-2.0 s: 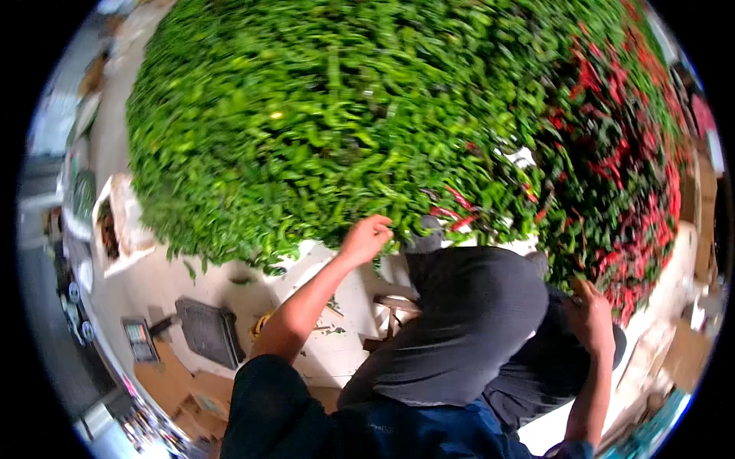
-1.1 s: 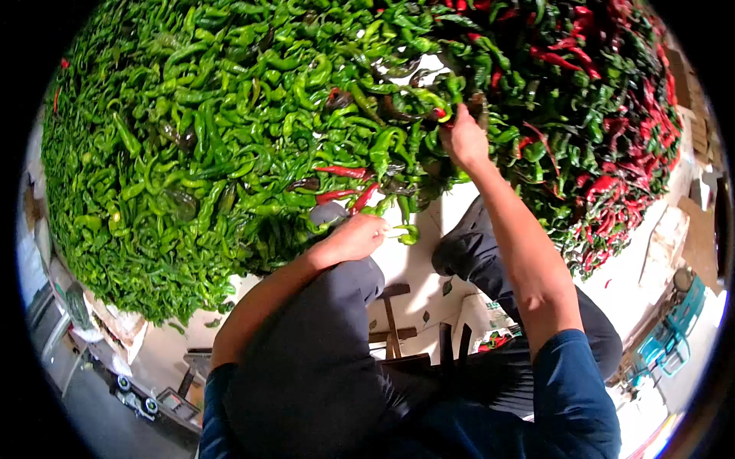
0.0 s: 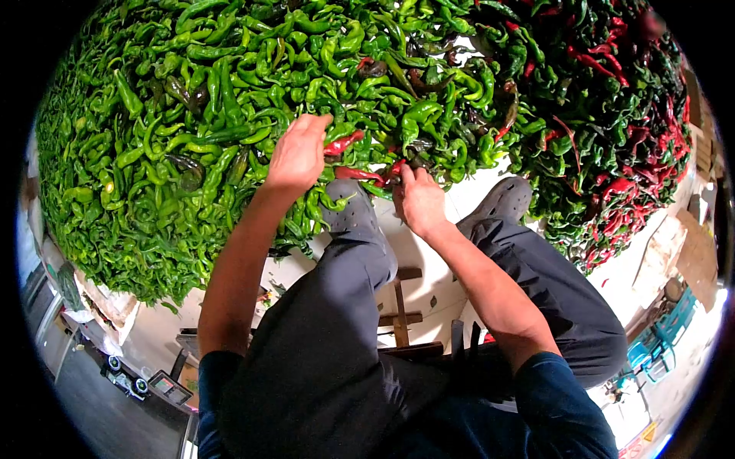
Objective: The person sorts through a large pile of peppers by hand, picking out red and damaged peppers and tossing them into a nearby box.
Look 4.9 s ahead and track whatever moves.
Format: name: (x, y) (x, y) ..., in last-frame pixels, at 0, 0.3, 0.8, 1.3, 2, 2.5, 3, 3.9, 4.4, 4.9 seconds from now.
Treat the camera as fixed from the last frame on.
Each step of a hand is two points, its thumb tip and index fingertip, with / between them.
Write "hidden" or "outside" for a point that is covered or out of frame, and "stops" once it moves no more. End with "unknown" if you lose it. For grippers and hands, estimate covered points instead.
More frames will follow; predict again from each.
bunch of red and brown peppers: (341, 145) (372, 139) (366, 190) (369, 208) (339, 163) (283, 145) (299, 166) (332, 156) (329, 162) (276, 156)
bunch of dark red peppers: (396, 172) (384, 177) (383, 203) (415, 194) (408, 162) (453, 154) (444, 157) (425, 139) (402, 147) (447, 148)
left hand: (321, 136)/(327, 124) (358, 151)/(362, 139) (348, 186)/(349, 180) (355, 208)/(355, 193) (322, 160)/(324, 156) (298, 159)/(297, 167) (308, 166)/(323, 145) (352, 155)/(355, 142) (357, 170)/(354, 149) (284, 153)/(283, 122)
right hand: (400, 192)/(406, 170) (397, 192)/(393, 173) (394, 203)/(392, 194) (423, 192)/(427, 178) (425, 169)/(424, 137) (463, 167)/(430, 132) (450, 169)/(423, 141) (399, 163)/(401, 124) (377, 179)/(378, 147) (427, 164)/(433, 145)

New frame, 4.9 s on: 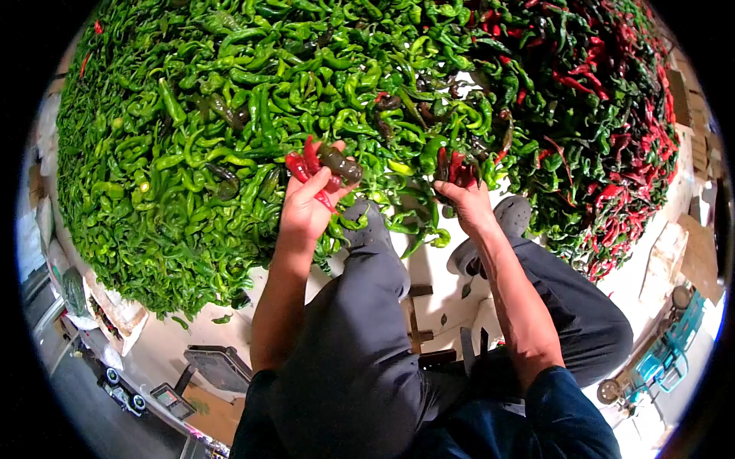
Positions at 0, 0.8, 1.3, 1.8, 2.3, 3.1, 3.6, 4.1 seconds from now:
bunch of red and brown peppers: (322, 168) (404, 191) (384, 192) (362, 177) (360, 193) (395, 200) (388, 208) (342, 227)
bunch of dark red peppers: (455, 170) (497, 147) (437, 163) hidden hidden hidden hidden hidden
red and black pepper: hidden hidden hidden (478, 162) (478, 162) (503, 148) (449, 186) (378, 219)
left hand: (322, 169)/(321, 144) (414, 196)/(416, 175) (390, 190)/(393, 173) (388, 195)/(377, 163) (359, 200)/(369, 167) (392, 200)/(410, 176) (389, 222)/(406, 189) (321, 234)/(348, 197)
right hand: (438, 183)/(443, 168) (488, 150)/(487, 145) (429, 187)/(424, 171) (375, 210)/(391, 186) (472, 175)/(469, 142) (512, 163)/(506, 150) (465, 205)/(454, 186) (378, 228)/(383, 205)

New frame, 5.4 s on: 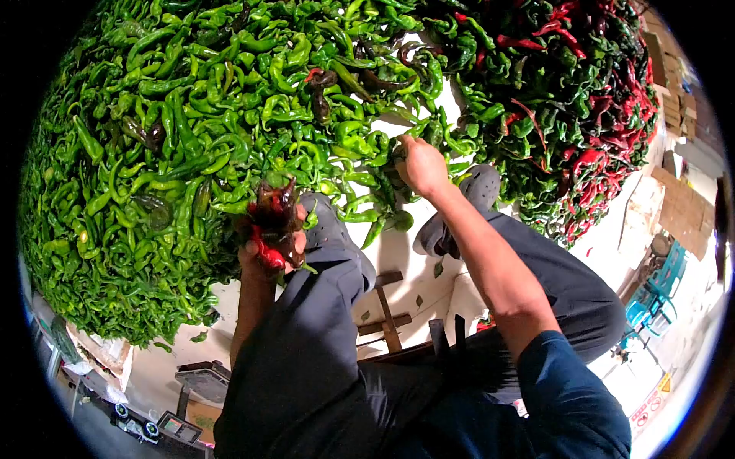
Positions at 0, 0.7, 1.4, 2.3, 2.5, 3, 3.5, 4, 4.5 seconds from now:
bunch of red and brown peppers: (273, 227) (270, 220) (253, 224) (242, 223) (239, 240) (218, 279) (203, 345) (108, 420) (100, 407)
small dark pepper with red patch: (322, 78) (322, 78) (322, 78) (284, 182) (250, 221) (226, 259) hidden hidden hidden
left hand: (247, 250)/(299, 210) (247, 237)/(275, 192) (220, 248)/(250, 190) (195, 257)/(220, 185) (187, 278)/(218, 209) (187, 324)/(200, 260) (191, 376)/(177, 342) (123, 457)/(112, 440) (236, 313)/(238, 307)
right hand: (401, 155)/(401, 144) (388, 123)/(385, 112) (375, 86)/(366, 76) (287, 178)/(281, 164) (241, 226)/(228, 209) (227, 266)/(205, 235) (358, 221)/(363, 213) (379, 224)/(383, 221) (427, 315)/(435, 294)

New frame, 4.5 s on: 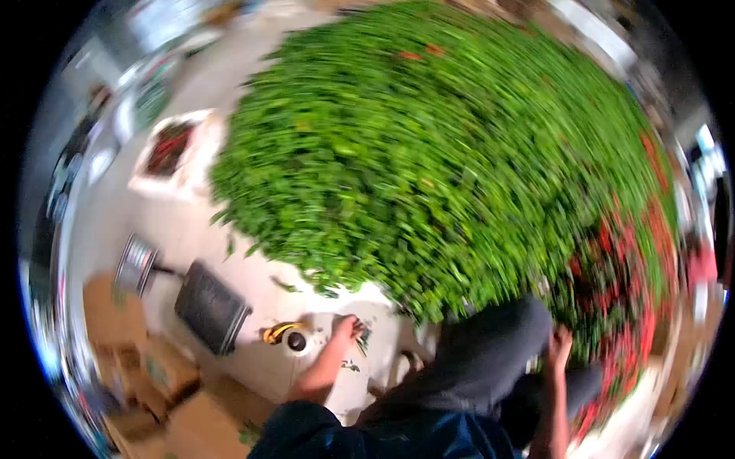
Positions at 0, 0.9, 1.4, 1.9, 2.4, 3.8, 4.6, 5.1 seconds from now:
bunch of red peppers: hidden hidden hidden (583, 299) (568, 289) (530, 344) (493, 315) (536, 325)
red pepper: hidden hidden hidden hidden hidden (572, 325) (563, 331) (534, 336)
left hand: (349, 314)/(353, 314) (576, 308)/(578, 297) (562, 318)/(559, 309) (581, 302)/(581, 293) (565, 290)/(564, 287) (530, 334)/(537, 336) (494, 304)/(492, 305) (541, 331)/(537, 336)
right hand: (550, 329)/(550, 329) (535, 440)/(530, 443) (576, 349)/(588, 351) (607, 317)/(619, 307) (596, 304)/(598, 292) (577, 333)/(579, 327) (564, 339)/(565, 336) (533, 341)/(537, 336)

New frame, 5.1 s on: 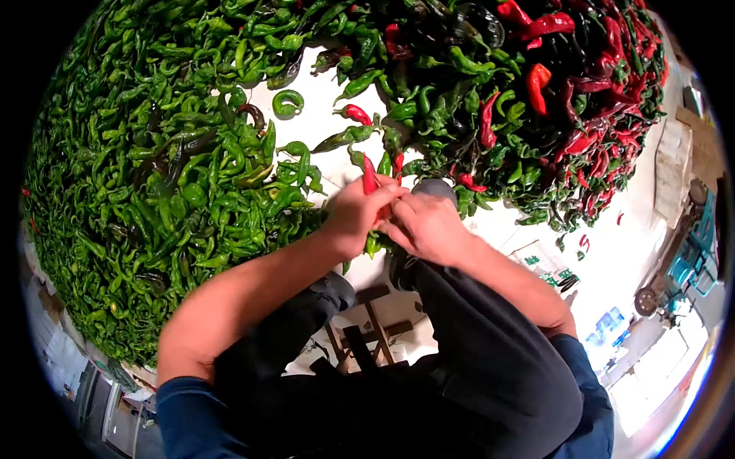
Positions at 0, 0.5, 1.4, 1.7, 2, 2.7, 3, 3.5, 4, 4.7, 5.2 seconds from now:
bunch of red peppers: (370, 178) (369, 122) (369, 165) (355, 171) (363, 181) (371, 191) (366, 196) (377, 210) (385, 200) (380, 199) (338, 192)
handful of red and green peppers: (397, 168) (376, 174) (484, 114) (459, 150) (451, 190) (400, 213) hidden hidden hidden hidden hidden
small red pepper: (471, 184) (471, 184) (471, 184) (471, 184) (471, 184) (471, 184) (471, 184) (458, 196) (401, 184) hidden hidden
left hand: (389, 185)/(396, 186) (350, 121)/(361, 115) (393, 165)/(387, 165) (377, 168)/(379, 168) (389, 194)/(397, 166) (406, 198)/(395, 177) (372, 185)/(372, 176) (382, 210)/(391, 200) (378, 205)/(398, 176) (355, 196)/(389, 173) (283, 193)/(340, 158)
right hand: (388, 228)/(391, 203) (390, 192)/(398, 179) (483, 131)/(495, 111) (462, 159)/(473, 139) (446, 203)/(450, 181) (397, 240)/(392, 203) (475, 198)/(490, 175) (457, 223)/(460, 204) (412, 214)/(417, 184) (518, 184)/(519, 177) (505, 252)/(494, 257)

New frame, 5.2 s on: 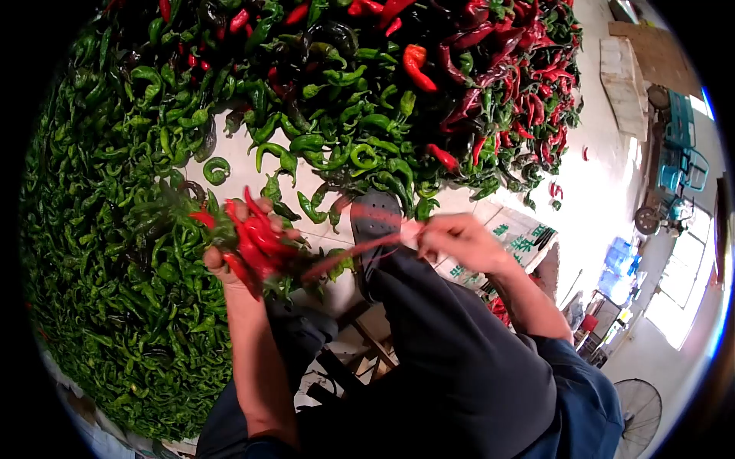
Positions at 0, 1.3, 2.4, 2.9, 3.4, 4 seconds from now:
bunch of red peppers: (249, 241) (133, 454) (145, 456) (160, 456) outside outside
handful of red and dark peppers: (442, 157) (468, 196) (458, 201) (512, 205) (504, 184) (516, 180)
right hand: (427, 240)/(422, 248) (451, 199)/(462, 178) (439, 201)/(440, 183) (493, 203)/(486, 173) (482, 184)/(488, 164) (492, 174)/(492, 156)

